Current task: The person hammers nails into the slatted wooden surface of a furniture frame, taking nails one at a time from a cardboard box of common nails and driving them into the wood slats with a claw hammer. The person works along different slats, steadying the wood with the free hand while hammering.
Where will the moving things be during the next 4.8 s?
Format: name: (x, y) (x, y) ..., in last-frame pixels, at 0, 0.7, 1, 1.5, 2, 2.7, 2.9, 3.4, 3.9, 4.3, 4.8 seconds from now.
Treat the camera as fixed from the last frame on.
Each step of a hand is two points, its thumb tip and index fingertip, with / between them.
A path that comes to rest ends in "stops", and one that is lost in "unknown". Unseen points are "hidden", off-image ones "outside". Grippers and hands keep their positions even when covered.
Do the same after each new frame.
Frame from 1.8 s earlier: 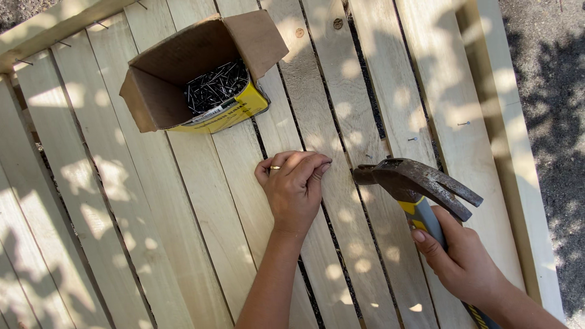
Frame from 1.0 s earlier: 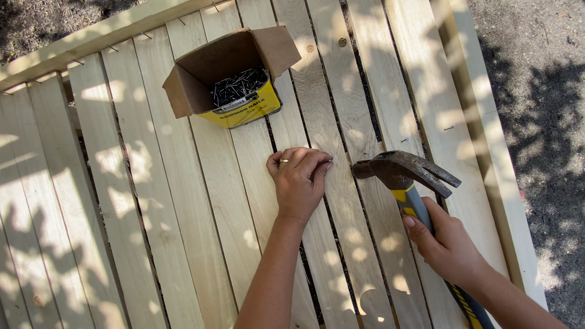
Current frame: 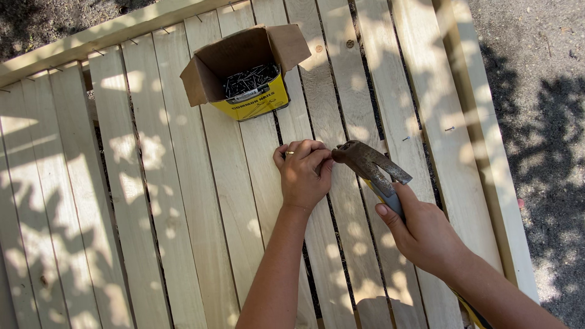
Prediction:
claw hammer with yellow and grey handle: (395, 206) (407, 194) (389, 199) (394, 180) (383, 154) (340, 189) (330, 187) (329, 177) (356, 189) (344, 192) (356, 198)
small steel nail: hidden hidden hidden hidden hidden hidden hidden (258, 80) (254, 136) (305, 121) (304, 156)
left hand: (331, 159)/(330, 157) (314, 155)/(328, 143) (313, 153)/(327, 141) (308, 149)/(327, 131) (215, 100)/(234, 91) (273, 64)/(281, 63) (272, 61)/(278, 57) (248, 70)/(233, 74) (258, 139)/(261, 137) (308, 125)/(308, 121) (304, 155)/(301, 155)
right hand: (379, 204)/(390, 198) (387, 196)/(399, 192) (370, 195)/(384, 191) (377, 180)/(390, 177) (349, 135)/(360, 149) (326, 178)/(336, 185) (317, 179)/(331, 185) (317, 171)/(332, 176) (343, 178)/(354, 186) (332, 188)/(348, 192) (341, 189)/(351, 195)

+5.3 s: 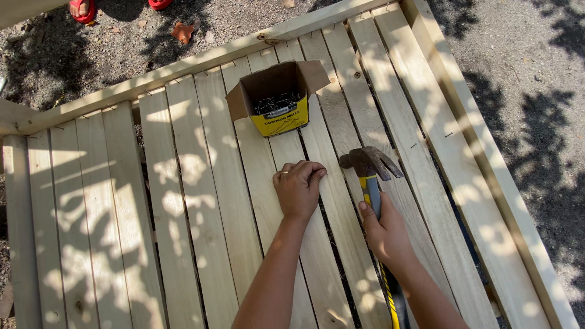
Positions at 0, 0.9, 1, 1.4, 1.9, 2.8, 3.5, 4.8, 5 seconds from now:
claw hammer with yellow and grey handle: (376, 208) (413, 220) (407, 222) (394, 223) (400, 225) (367, 216) (362, 215) (357, 198) (352, 201)
left hand: (325, 168)/(321, 172) (323, 168)/(320, 173) (323, 168)/(321, 172) (325, 170)/(321, 173) (331, 175)/(324, 178) (330, 174)/(325, 176) (310, 175)/(322, 156) (283, 102)/(281, 95) (282, 97)/(279, 89)
right hand: (361, 203)/(368, 209) (407, 209)/(398, 212) (401, 211)/(393, 215) (379, 216)/(381, 222) (385, 218)/(387, 227) (354, 212)/(365, 211) (350, 212)/(362, 214) (344, 192)/(351, 206) (338, 195)/(347, 206)

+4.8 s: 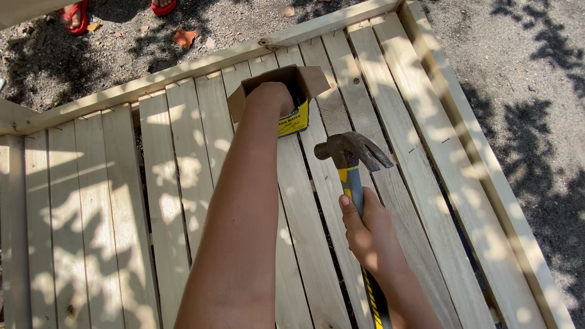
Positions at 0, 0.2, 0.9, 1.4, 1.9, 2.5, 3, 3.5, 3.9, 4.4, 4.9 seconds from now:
claw hammer with yellow and grey handle: (356, 203) (351, 206) (346, 194) (346, 187) stops
small steel nail: hidden hidden hidden (267, 81) (283, 181) (282, 182) (291, 181) (296, 182) (292, 179) (296, 180) (298, 180)
left hand: (284, 108)/(282, 101) (283, 102)/(280, 94) (285, 91)/(283, 88) (281, 83)/(273, 89) (286, 185)/(284, 181) (280, 187)/(280, 182) (291, 182)/(290, 178) (294, 181)/(294, 181) (290, 180)/(289, 180) (293, 179)/(292, 180) (296, 179)/(295, 181)
right hand: (343, 197)/(350, 210) (338, 200)/(347, 211) (334, 190)/(346, 195) (334, 185)/(345, 190) (334, 184)/(345, 189) (334, 183)/(346, 188) (334, 185)/(346, 190) stops

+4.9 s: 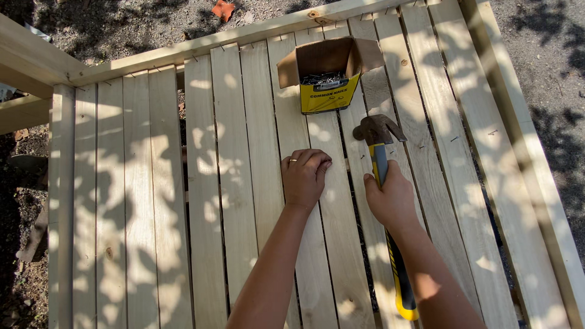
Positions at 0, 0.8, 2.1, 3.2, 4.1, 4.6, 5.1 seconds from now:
claw hammer with yellow and grey handle: (382, 176) (388, 191) (374, 199) (377, 189) (376, 201) (370, 197) (377, 184)
left hand: (328, 161)/(327, 163) (328, 168)/(326, 167) (309, 162)/(321, 144) (309, 161)/(320, 141) (324, 162)/(326, 143) (337, 158)/(317, 134) (350, 181)/(315, 130)
right hand: (368, 175)/(382, 177) (375, 180)/(375, 192) (366, 202)/(377, 204) (365, 188)/(376, 188) (364, 194)/(376, 204) (359, 192)/(372, 194) (363, 180)/(377, 186)

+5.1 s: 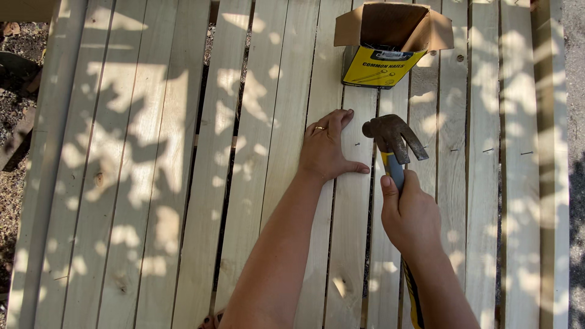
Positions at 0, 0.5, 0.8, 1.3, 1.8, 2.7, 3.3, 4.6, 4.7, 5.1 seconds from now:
claw hammer with yellow and grey handle: (398, 183) (401, 183) (389, 182) (373, 170) (372, 170) (376, 175) (381, 168) (384, 160) stops
small steel nail: hidden hidden hidden hidden hidden hidden hidden (343, 134) (343, 137) (318, 140)
left hand: (367, 173)/(345, 112) (367, 175)/(341, 105) (359, 181)/(344, 100) (292, 120)/(296, 121) (373, 77)/(379, 74) (372, 74)/(377, 69) (369, 61)/(383, 58) (327, 150)/(342, 131) (329, 150)/(341, 135) (317, 141)/(316, 136)
right hand: (386, 175)/(396, 186) (389, 186)/(398, 192) (379, 175)/(388, 183) (365, 162)/(374, 172) (361, 166)/(372, 171) (365, 169)/(373, 181) (371, 157)/(379, 167) (371, 149)/(375, 159) stops

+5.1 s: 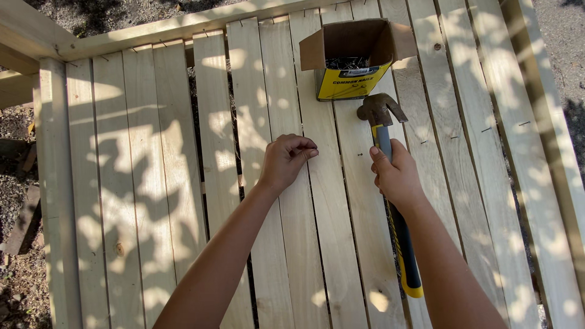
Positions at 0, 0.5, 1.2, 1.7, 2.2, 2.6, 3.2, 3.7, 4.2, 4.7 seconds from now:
claw hammer with yellow and grey handle: (386, 155) (386, 160) (388, 159) (407, 188) (403, 186) (403, 185) (403, 184) (378, 209) (372, 203) (368, 206)
small steel nail: (316, 150) (320, 161) (320, 159) (320, 161) (321, 160) stops
left hand: (315, 151)/(312, 146) (319, 160)/(315, 158) (320, 158)/(314, 157) (320, 159)/(314, 158) (320, 159)/(316, 158) (320, 159)/(316, 158) (323, 164)/(318, 163) (323, 165)/(319, 163) (320, 170)/(321, 150) (294, 159)/(315, 142)
right hand: (372, 148)/(376, 156) (373, 150)/(378, 161) (375, 151)/(377, 162) (396, 179)/(393, 190) (389, 178)/(392, 187) (389, 176)/(391, 185) (388, 175)/(392, 187) (364, 207)/(372, 214) (359, 203)/(365, 206) (353, 203)/(363, 196)

